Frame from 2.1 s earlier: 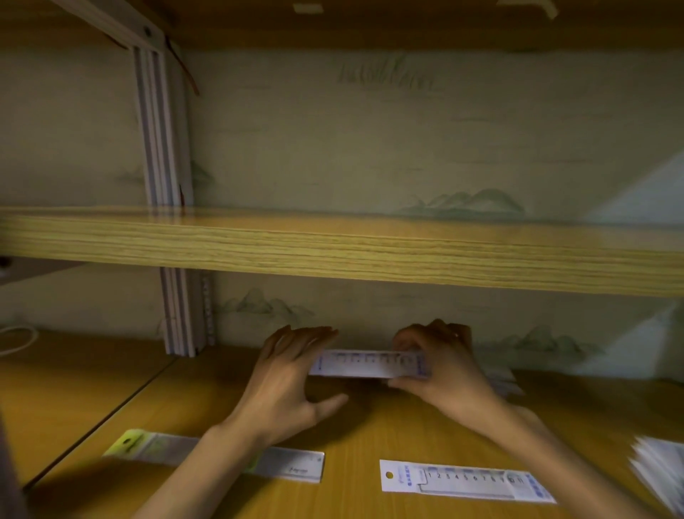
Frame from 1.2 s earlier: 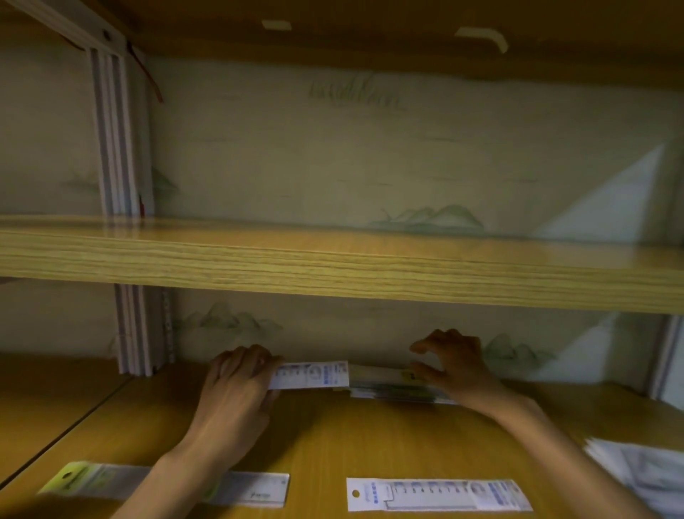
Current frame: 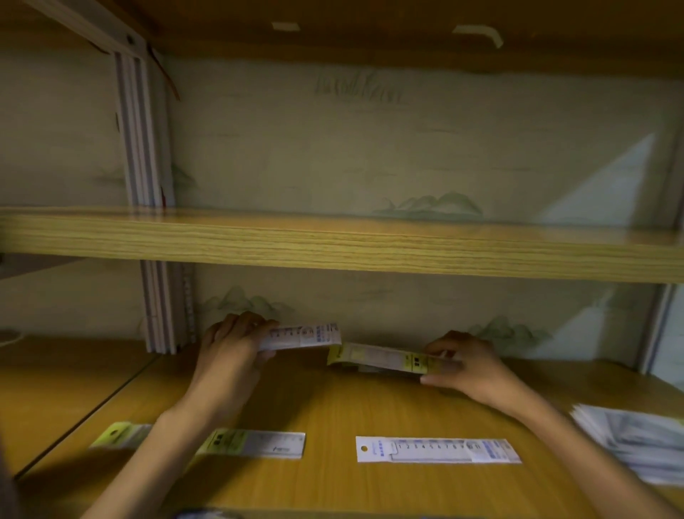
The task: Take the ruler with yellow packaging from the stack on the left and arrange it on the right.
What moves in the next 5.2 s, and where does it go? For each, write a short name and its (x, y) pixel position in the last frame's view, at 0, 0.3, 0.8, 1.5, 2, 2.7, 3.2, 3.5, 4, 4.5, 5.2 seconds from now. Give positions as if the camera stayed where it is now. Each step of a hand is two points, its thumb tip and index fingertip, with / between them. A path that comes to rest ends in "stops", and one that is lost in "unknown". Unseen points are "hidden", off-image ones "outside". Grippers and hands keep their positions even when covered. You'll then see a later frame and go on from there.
ruler in white packaging: (284, 338) (267, 330) (224, 347) (271, 364) (359, 392) (432, 443) stops
ruler in yellow packaging: (392, 360) (343, 383) (213, 432) (213, 438) stops
ruler in yellow packaging: hidden (391, 354) (391, 354) (391, 354) (391, 354) (391, 354) (391, 354) (391, 353) (392, 354) (394, 350) (330, 374)
left hand: (268, 353)/(276, 322) (257, 341)/(263, 308) (212, 360)/(221, 322) (264, 369)/(273, 331) (366, 396)/(369, 351) (344, 381)/(350, 362) (327, 373)/(334, 354) (321, 369)/(331, 352) (330, 370)/(339, 353) (335, 378)/(338, 343) (335, 381)/(340, 349)
right hand: (420, 379)/(421, 352) (356, 402)/(358, 375) (230, 438)/(242, 406) (330, 378)/(335, 337) (379, 404)/(374, 371) (447, 456)/(436, 425) (419, 355)/(417, 332) (419, 361)/(420, 346) (420, 363)/(421, 348) (427, 355)/(425, 343) (357, 376)/(357, 356)

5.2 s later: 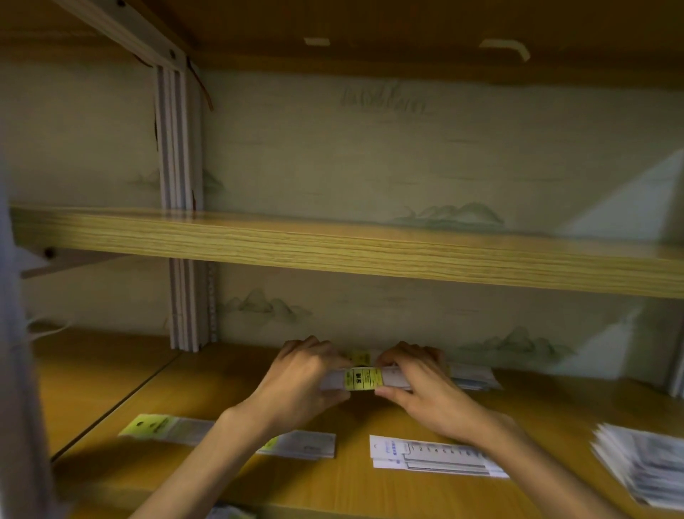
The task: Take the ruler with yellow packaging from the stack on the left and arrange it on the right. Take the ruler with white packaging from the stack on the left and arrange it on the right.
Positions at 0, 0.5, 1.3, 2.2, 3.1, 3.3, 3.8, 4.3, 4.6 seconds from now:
ruler in yellow packaging: (347, 379) (310, 361) (291, 349) (227, 411) (219, 430) (219, 430) hidden hidden hidden
ruler in yellow packaging: hidden (414, 364) (420, 364) (327, 360) (238, 386) (230, 388) (217, 430) (225, 432) (225, 432)
left hand: (351, 387)/(357, 355) (313, 370)/(318, 341) (287, 358)/(297, 330) (229, 418)/(245, 395) (252, 398)/(268, 364) (240, 393)/(257, 370) (221, 436)/(246, 403) (322, 390)/(334, 329) (400, 393)/(403, 341)
right hand: (373, 383)/(373, 362) (435, 370)/(433, 354) (441, 384)/(442, 362) (345, 380)/(355, 356) (260, 402)/(280, 373) (259, 396)/(275, 359) (286, 391)/(296, 372) (393, 388)/(396, 373) (452, 380)/(447, 363)

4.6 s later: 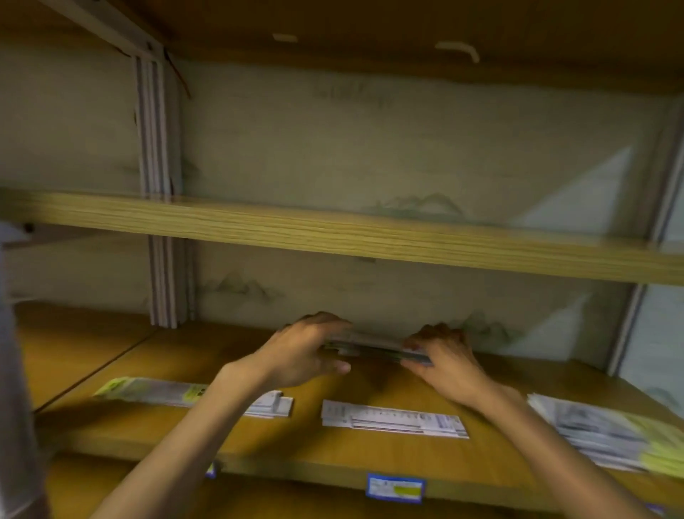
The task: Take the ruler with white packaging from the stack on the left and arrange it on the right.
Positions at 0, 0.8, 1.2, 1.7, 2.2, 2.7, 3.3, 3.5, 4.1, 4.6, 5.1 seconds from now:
ruler in white packaging: (379, 342) (373, 340) (372, 335) (361, 346) (336, 330) (340, 327) (335, 316) (336, 317) (342, 333) (348, 346) (370, 392)
ruler in white packaging: hidden hidden hidden hidden (379, 347) (379, 344) (381, 341) (385, 342) (392, 379) (390, 413) hidden
left hand: (349, 363)/(357, 319) (341, 357)/(359, 331) (343, 347)/(353, 317) (355, 349)/(364, 325) (328, 335)/(330, 312) (332, 333)/(334, 310) (331, 322)/(329, 300) (331, 324)/(330, 301) (335, 343)/(336, 317) (343, 356)/(345, 327) (373, 399)/(376, 370)
right hand: (401, 354)/(400, 341) (398, 352)/(396, 338) (399, 347)/(398, 326) (384, 358)/(382, 328) (401, 333)/(404, 331) (394, 356)/(400, 343) (403, 356)/(406, 337) (411, 358)/(409, 336) (412, 388)/(406, 373) (415, 412)/(414, 372) (392, 404)/(388, 374)

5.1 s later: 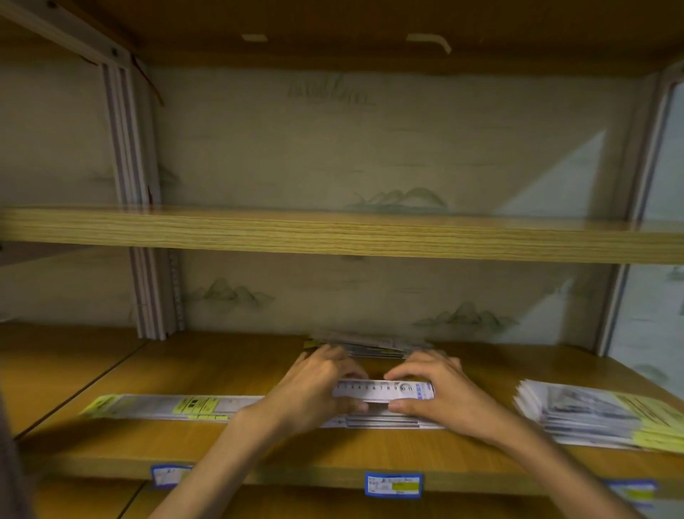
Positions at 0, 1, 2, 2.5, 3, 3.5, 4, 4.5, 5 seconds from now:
ruler in white packaging: (367, 390) (380, 408) stops
ruler in white packaging: (372, 340) (372, 340) (359, 336) (351, 344) (319, 323) (317, 325) (317, 327) (315, 320) (314, 316)
left hand: (369, 396)/(371, 367) (330, 333)/(335, 331) (328, 338)/(333, 320) (346, 351)/(351, 328) (312, 329)/(315, 304) (312, 329)/(313, 304) (311, 331)/(313, 306) (308, 326)/(311, 303) (309, 324)/(312, 298)
right hand: (388, 400)/(383, 370) (402, 351)/(399, 341) (391, 342)/(393, 328) (382, 350)/(382, 329) (384, 337)/(385, 321) (389, 355)/(390, 343) (382, 353)/(387, 342) (398, 351)/(395, 331) (398, 336)/(392, 315)

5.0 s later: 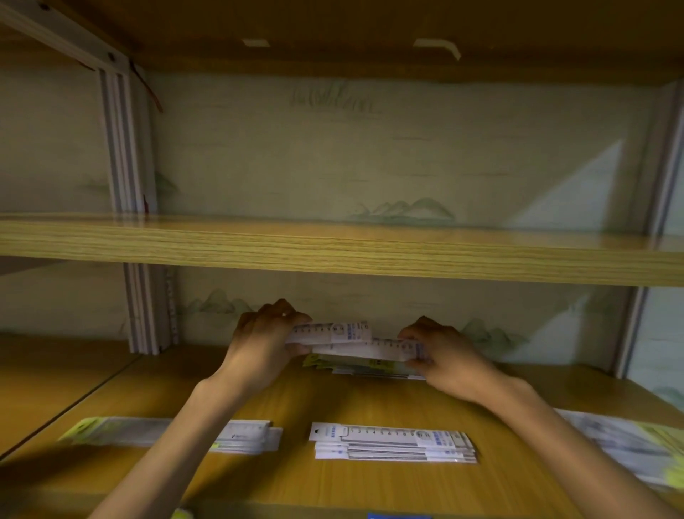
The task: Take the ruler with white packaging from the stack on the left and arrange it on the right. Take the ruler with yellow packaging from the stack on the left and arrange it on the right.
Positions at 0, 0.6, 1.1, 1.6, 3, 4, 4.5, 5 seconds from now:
ruler in white packaging: (313, 334) (341, 355) (368, 424) (369, 435) hidden hidden hidden hidden
ruler in white packaging: (370, 349) (401, 344) (405, 357) (391, 371) (368, 429) stops
ruler in yellow packaging: hidden hidden hidden hidden (371, 361) (352, 344) (319, 349) (295, 345)
left hand: (308, 342)/(311, 314) (335, 369)/(334, 331) (371, 431)/(370, 401) (379, 388)/(373, 329) (372, 427)/(360, 410) (348, 361)/(349, 322) (320, 353)/(323, 330) (297, 351)/(301, 328)
right hand: (403, 356)/(397, 333) (435, 360)/(426, 338) (442, 375)/(432, 345) (424, 384)/(411, 351) (396, 375)/(401, 360) (385, 350)/(384, 332) (401, 320)/(392, 322) (401, 367)/(398, 360)

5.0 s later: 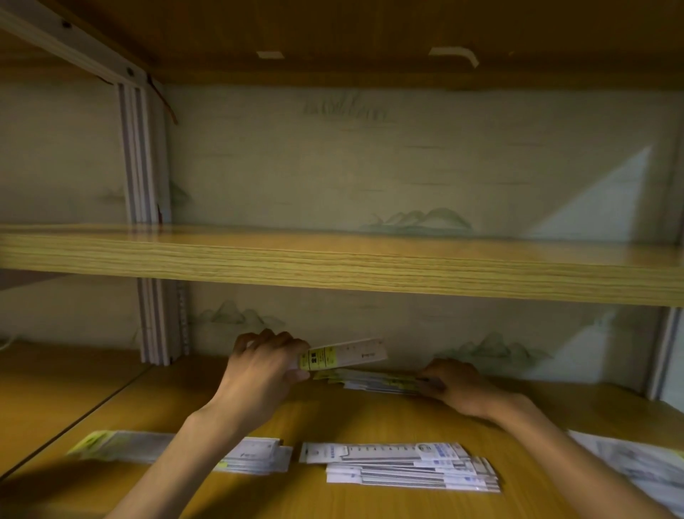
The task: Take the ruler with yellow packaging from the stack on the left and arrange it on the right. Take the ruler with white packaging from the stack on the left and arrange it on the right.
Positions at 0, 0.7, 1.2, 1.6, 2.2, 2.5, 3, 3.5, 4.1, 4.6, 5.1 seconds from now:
ruler in yellow packaging: (307, 360) (315, 365) (312, 354) (299, 370) (161, 406) (161, 441) (166, 448) (166, 448) hidden hidden hidden
ruler in yellow packaging: (383, 379) (392, 387) (403, 353) (403, 358) (263, 364) (246, 376) (202, 385) (161, 398) (162, 444) (172, 447) (172, 447)
left hand: (308, 365)/(312, 341) (319, 372)/(323, 350) (309, 365)/(318, 339) (300, 380)/(309, 343) (172, 414)/(194, 382) (170, 447)/(196, 420) (191, 391)/(203, 335) (187, 408)/(204, 383) (177, 460)/(202, 428) (249, 410)/(266, 358) (359, 398)/(363, 356)
right hand: (415, 384)/(412, 376) (438, 401)/(422, 374) (437, 382)/(434, 357) (439, 378)/(430, 358) (306, 381)/(301, 363) (295, 392)/(290, 375) (260, 391)/(258, 367) (221, 392)/(232, 356) (287, 404)/(291, 381) (413, 403)/(413, 385) (435, 384)/(433, 361)

